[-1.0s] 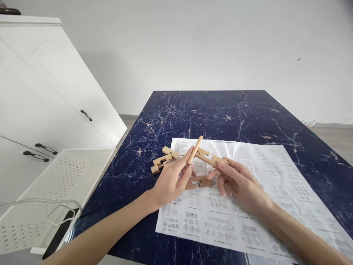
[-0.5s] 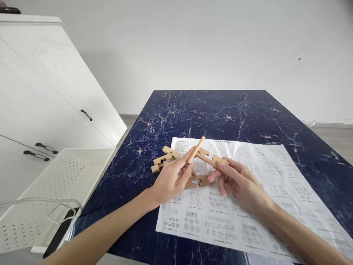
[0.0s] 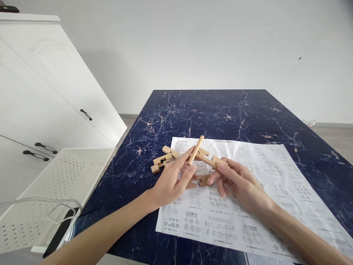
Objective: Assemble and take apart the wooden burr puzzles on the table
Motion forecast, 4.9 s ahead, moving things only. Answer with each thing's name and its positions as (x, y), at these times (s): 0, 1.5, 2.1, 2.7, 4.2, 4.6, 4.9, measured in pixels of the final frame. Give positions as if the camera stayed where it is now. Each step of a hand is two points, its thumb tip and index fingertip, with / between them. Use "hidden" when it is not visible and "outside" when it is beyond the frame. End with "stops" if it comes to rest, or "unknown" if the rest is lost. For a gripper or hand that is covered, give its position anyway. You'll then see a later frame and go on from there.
flat wooden slat marked 2: (195, 152) (190, 162) (192, 160) (192, 159) (206, 170) stops
flat wooden slat marked 3: (211, 160) (207, 168) (208, 167) (208, 167) (198, 169) stops
left hand: (195, 168)/(197, 145) (201, 171)/(204, 154) (192, 160)/(205, 160) (193, 159)/(202, 165) (208, 176)/(201, 196) stops
right hand: (216, 162)/(213, 170) (211, 174)/(218, 184) (212, 170)/(214, 181) (212, 173)/(212, 180) (206, 179)/(200, 185) (205, 180)/(198, 184) (208, 180)/(205, 189)

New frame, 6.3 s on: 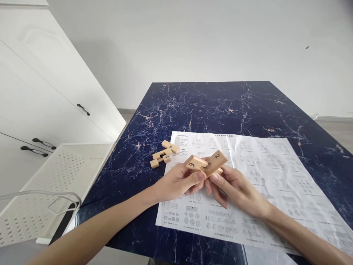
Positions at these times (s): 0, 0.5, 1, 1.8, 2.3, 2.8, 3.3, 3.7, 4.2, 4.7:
flat wooden slat marked 2: (211, 165) (211, 166) (211, 166) (225, 147) (225, 146) (217, 150) (189, 150) (186, 160) hidden hidden
flat wooden slat marked 3: (200, 164) (199, 165) (199, 165) (221, 142) (219, 142) (211, 147) (212, 158) (210, 165) (208, 166) (207, 167)
flat wooden slat marked 1: hidden hidden hidden (203, 177) (206, 181) (211, 167) (204, 153) (204, 155) (201, 156) (199, 158)
left hand: (209, 174)/(210, 191) (209, 173)/(209, 192) (210, 174)/(208, 192) (207, 182)/(201, 174) (210, 187)/(195, 188) (202, 170)/(204, 175) (196, 160)/(201, 156) (196, 159)/(198, 157) (197, 160)/(197, 158) (193, 157)/(196, 158)
right hand: (210, 175)/(210, 190) (209, 175)/(209, 189) (210, 176)/(209, 188) (225, 154)/(218, 161) (225, 153)/(221, 162) (218, 157)/(216, 164) (213, 165)/(209, 166) (208, 170)/(206, 172) (207, 170)/(206, 175) (207, 170)/(209, 176)

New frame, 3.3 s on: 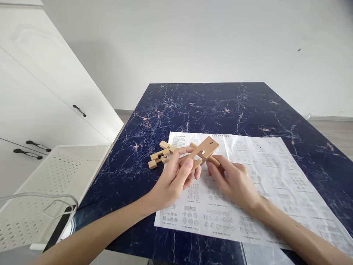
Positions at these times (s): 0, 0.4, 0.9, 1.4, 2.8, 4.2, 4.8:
flat wooden slat marked 2: (186, 150) (183, 160) hidden hidden hidden (199, 159) (198, 162)
flat wooden slat marked 3: (210, 158) (207, 165) (205, 166) stops
flat wooden slat marked 1: (201, 153) (202, 154) (199, 156) (197, 158) (198, 160) (199, 167) (201, 166)
left hand: (193, 160)/(198, 156) (194, 159)/(196, 157) (195, 160)/(195, 158) (190, 157)/(193, 159) (192, 157)/(198, 155) (206, 173)/(198, 154) (206, 176)/(194, 155)
right hand: (210, 165)/(207, 166) (206, 170)/(204, 172) (205, 170)/(204, 175) (205, 170)/(207, 176) (206, 170)/(204, 173) (210, 169)/(217, 181) (209, 173)/(217, 186)

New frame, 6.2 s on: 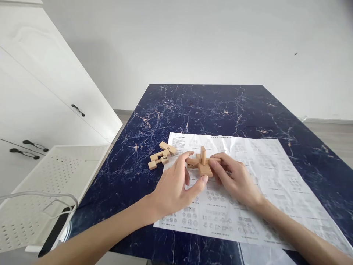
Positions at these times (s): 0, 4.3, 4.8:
flat wooden slat marked 2: (203, 157) (280, 140) (280, 140)
flat wooden slat marked 3: (199, 163) (282, 141) (282, 141)
flat wooden slat marked 1: (205, 169) (282, 140) (282, 140)
notched wooden block marked 2: (168, 148) (209, 165) (208, 168)
notched wooden block marked 1: (159, 155) (203, 171) (203, 175)
notched wooden block marked 3: (158, 163) (204, 179) (204, 183)
left hand: (207, 178)/(193, 155) (219, 190)/(204, 167) (207, 176)/(203, 167)

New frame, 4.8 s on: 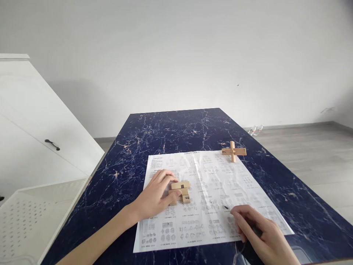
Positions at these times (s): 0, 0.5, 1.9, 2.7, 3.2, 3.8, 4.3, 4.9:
notched wooden block marked 2: (181, 184) (180, 187) (161, 180) (162, 179) (156, 176) hidden hidden hidden
notched wooden block marked 1: (179, 191) (178, 194) (176, 193) (176, 193) (176, 193) (176, 193) (177, 193) (164, 176)
notched wooden block marked 3: (181, 199) (180, 202) (180, 205) (180, 205) (179, 205) (180, 206) (175, 217) (184, 216)
left hand: (181, 192)/(180, 185) (176, 191)/(178, 187) (165, 170)/(158, 184) (159, 167)/(162, 187) (150, 163)/(156, 174) (166, 179)/(167, 176) (178, 198)/(174, 192) (162, 172)/(167, 188)
right hand: (235, 212)/(232, 220) (201, 213)/(199, 216) (184, 209)/(189, 212) (183, 211)/(190, 214) (183, 212)/(190, 215) (184, 211)/(190, 214) (180, 222)/(184, 226) (187, 224)/(190, 227)

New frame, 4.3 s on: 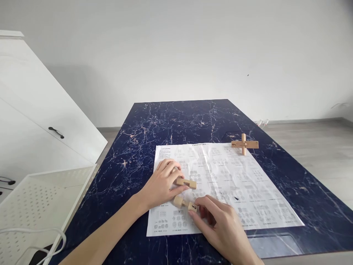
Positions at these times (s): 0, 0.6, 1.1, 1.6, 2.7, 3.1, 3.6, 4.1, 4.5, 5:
notched wooden block marked 1: (186, 183) (177, 165) (199, 185) (203, 198) (202, 201) (199, 200) (195, 208) (191, 209) stops
notched wooden block marked 3: (185, 205) (195, 204) (206, 201) (206, 198) (204, 201) (202, 201) (197, 203) (197, 200) (194, 197) (193, 197)
left hand: (188, 187)/(183, 181) (175, 161)/(179, 177) (198, 187)/(206, 191) (209, 213)/(209, 181) (208, 223)/(209, 185) (198, 200)/(206, 189) (198, 201)/(200, 196) (194, 185)/(194, 196) (191, 184)/(191, 197) (193, 184)/(189, 197)
right hand: (191, 209)/(194, 213) (199, 212)/(202, 214) (214, 211)/(214, 204) (214, 206)/(212, 202) (210, 206)/(209, 202) (209, 206)/(205, 207) (207, 200)/(203, 214) (206, 193)/(208, 219) (198, 196)/(203, 221) (198, 195)/(205, 221)

